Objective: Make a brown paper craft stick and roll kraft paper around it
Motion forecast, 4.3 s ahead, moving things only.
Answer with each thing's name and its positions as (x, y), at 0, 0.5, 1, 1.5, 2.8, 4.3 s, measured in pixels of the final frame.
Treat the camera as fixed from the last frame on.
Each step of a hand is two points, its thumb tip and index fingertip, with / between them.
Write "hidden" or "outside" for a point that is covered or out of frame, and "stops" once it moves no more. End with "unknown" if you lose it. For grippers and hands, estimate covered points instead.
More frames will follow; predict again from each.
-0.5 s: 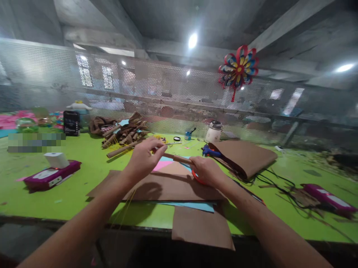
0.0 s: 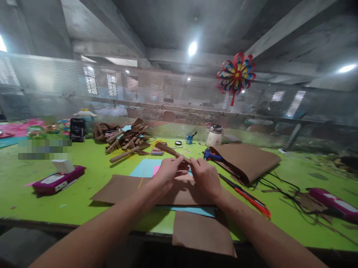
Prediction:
left hand: (186, 156)/(188, 162) (179, 153)/(180, 151) (181, 153)/(182, 151) (181, 152)/(182, 149) (179, 153)/(179, 151) (178, 151)/(179, 150)
right hand: (193, 167)/(191, 163) (190, 169)/(187, 157) (194, 160)/(193, 172) (194, 164)/(192, 172) (193, 167)/(184, 174) (188, 175)/(181, 172)

